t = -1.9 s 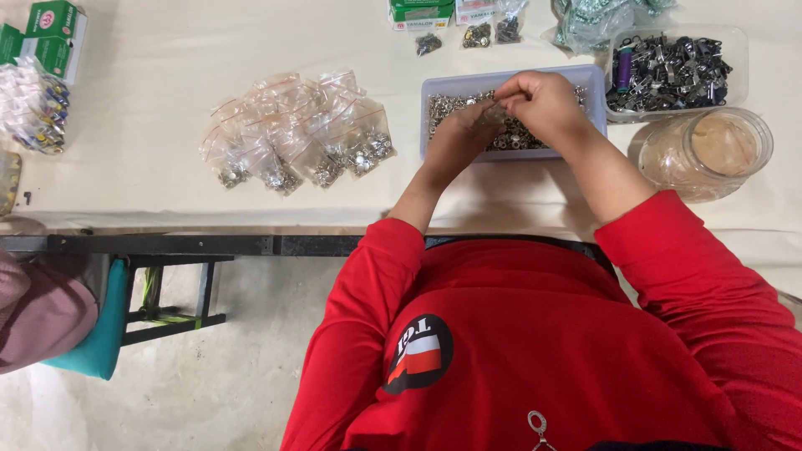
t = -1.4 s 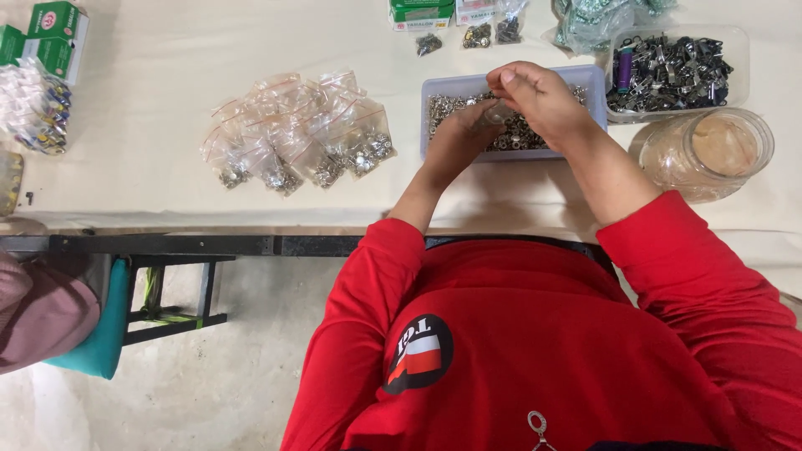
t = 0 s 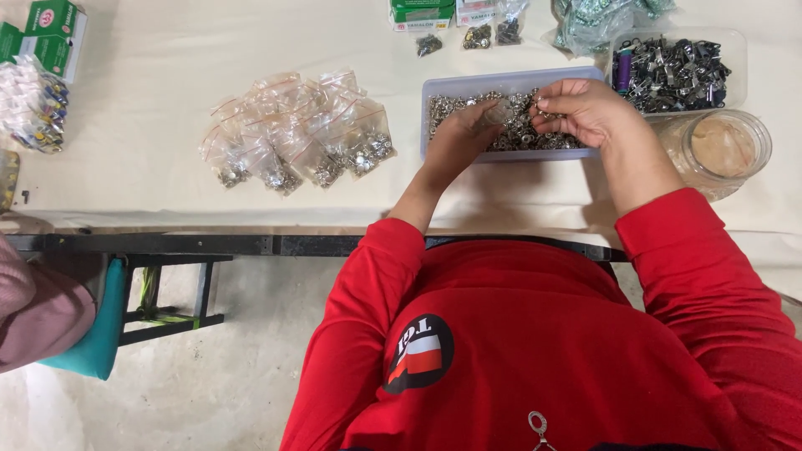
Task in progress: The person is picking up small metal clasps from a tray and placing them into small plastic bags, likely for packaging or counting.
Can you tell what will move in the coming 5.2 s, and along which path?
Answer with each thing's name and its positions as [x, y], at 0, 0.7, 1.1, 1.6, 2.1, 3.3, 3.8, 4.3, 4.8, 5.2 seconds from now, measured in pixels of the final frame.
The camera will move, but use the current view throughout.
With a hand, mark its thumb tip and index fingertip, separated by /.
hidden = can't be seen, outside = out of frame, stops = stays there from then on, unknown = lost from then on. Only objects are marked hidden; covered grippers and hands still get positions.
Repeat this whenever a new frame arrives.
handful of small silver clasps: [543, 108] [523, 106] [519, 102] [521, 98] [530, 97] hidden hidden hidden hidden hidden
left hand: [502, 129]/[505, 105] [502, 130]/[509, 112] [500, 132]/[510, 106] [499, 130]/[505, 118] [502, 130]/[500, 103] [498, 128]/[501, 116] [503, 117]/[505, 125] [506, 133]/[505, 101] [501, 132]/[505, 103] [499, 132]/[510, 109]
right hand: [539, 105]/[538, 98] [516, 99]/[512, 93] [514, 107]/[500, 99] [523, 98]/[517, 88] [530, 94]/[524, 81] [522, 105]/[490, 93] [514, 113]/[481, 94] [542, 140]/[539, 126] [536, 116]/[534, 109] [510, 100]/[507, 94]

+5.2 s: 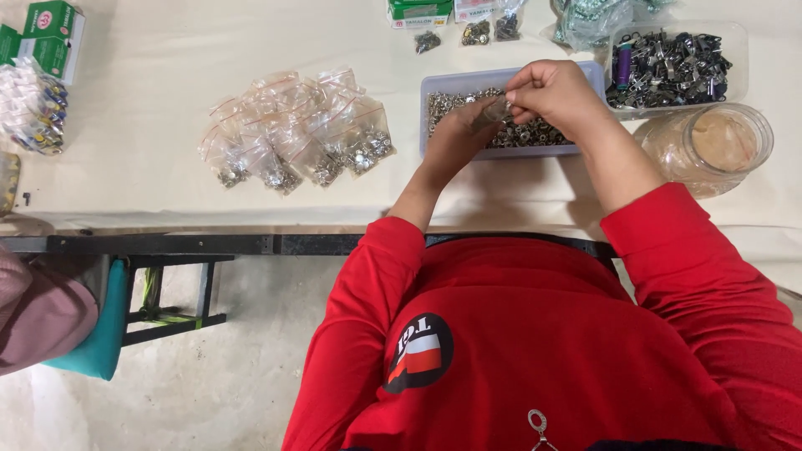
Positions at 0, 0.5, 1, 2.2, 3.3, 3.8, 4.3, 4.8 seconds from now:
small clear zip bag with metal clasps: [490, 114] [490, 114] [487, 115] [498, 114] [364, 136] [367, 143] stops
small clear zip bag: hidden hidden hidden hidden hidden hidden [735, 123] [539, 128]
left hand: [498, 129]/[509, 106] [500, 127]/[507, 102] [499, 128]/[501, 102] [510, 136]/[519, 124] [371, 161]/[324, 132] [372, 163]/[318, 135] [429, 142]/[385, 100] [530, 157]/[534, 151]

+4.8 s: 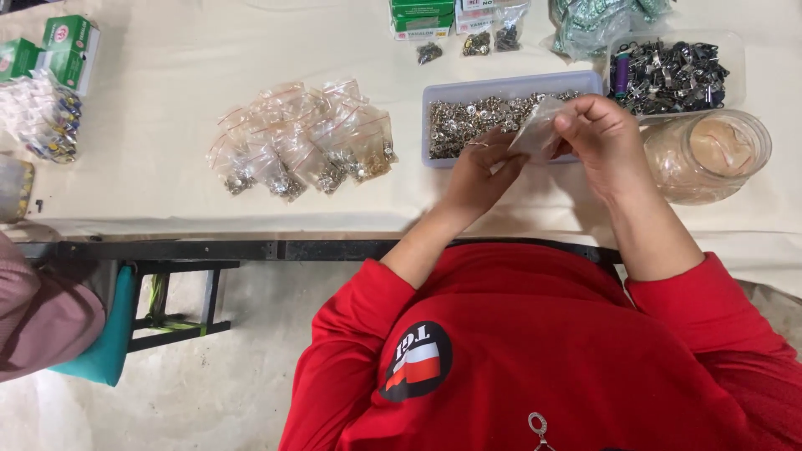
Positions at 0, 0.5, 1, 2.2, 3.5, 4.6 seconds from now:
small clear zip bag: [536, 132] [524, 141] [511, 124] [506, 164] [479, 114] [490, 116]
left hand: [528, 159]/[532, 154] [497, 158]/[504, 163] [485, 149]/[494, 154] [509, 169]/[513, 167] [491, 120]/[479, 85] [500, 133]/[494, 96]
right hand: [552, 120]/[560, 116] [554, 130]/[558, 123] [523, 163]/[531, 112] [513, 174]/[509, 168] [519, 141]/[511, 136] [529, 103]/[527, 92]

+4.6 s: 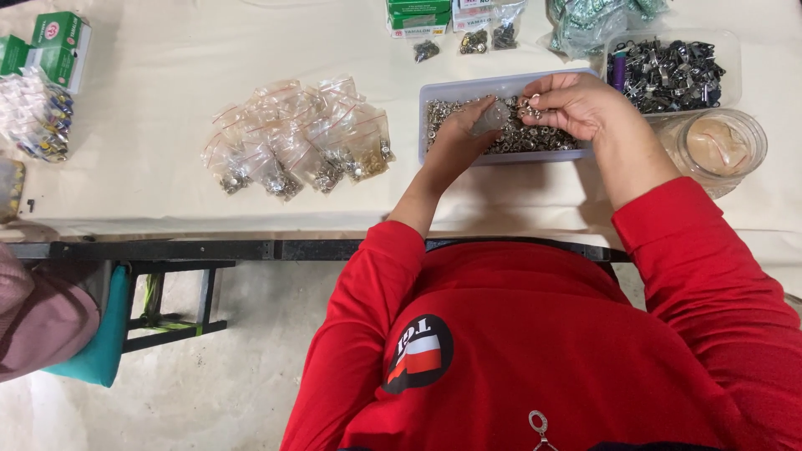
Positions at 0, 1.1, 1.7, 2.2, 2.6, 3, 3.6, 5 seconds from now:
handful of small silver clasps: [530, 106] [518, 99] [516, 97] [512, 95] [520, 94] [513, 97] [509, 102] [503, 103]
right hand: [529, 104]/[527, 93] [518, 97]/[512, 83] [513, 96]/[510, 84] [507, 99]/[503, 90] [509, 102]/[504, 90] [506, 107]/[496, 94] [511, 104]/[500, 96] [511, 102]/[501, 93]

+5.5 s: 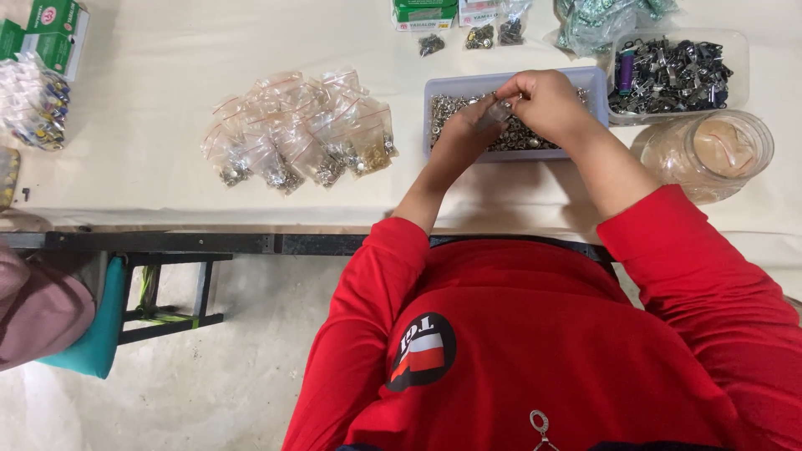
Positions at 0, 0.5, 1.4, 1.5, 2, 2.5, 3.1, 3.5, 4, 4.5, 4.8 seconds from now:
handful of small silver clasps: [510, 103] [534, 90] hidden hidden hidden hidden hidden hidden hidden hidden hidden
right hand: [513, 102]/[499, 96] [528, 97]/[520, 83] [515, 100]/[499, 95] [513, 98]/[499, 92] [518, 99]/[497, 98] [533, 138]/[527, 129] [526, 106]/[514, 103] [518, 107]/[513, 98] [517, 101]/[513, 95] [517, 100]/[514, 94] [516, 103]/[507, 95]

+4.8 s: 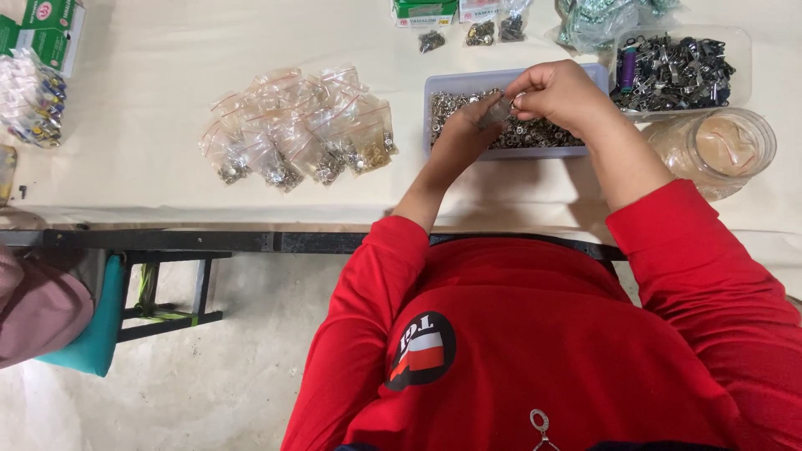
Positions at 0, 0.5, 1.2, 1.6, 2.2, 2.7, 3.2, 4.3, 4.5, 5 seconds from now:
right hand: [516, 102]/[508, 93] [523, 96]/[517, 89] [522, 97]/[511, 89] [521, 97]/[509, 89] [529, 97]/[516, 89] [529, 101]/[511, 103] [532, 136]/[526, 128] [512, 107]/[503, 103] stops

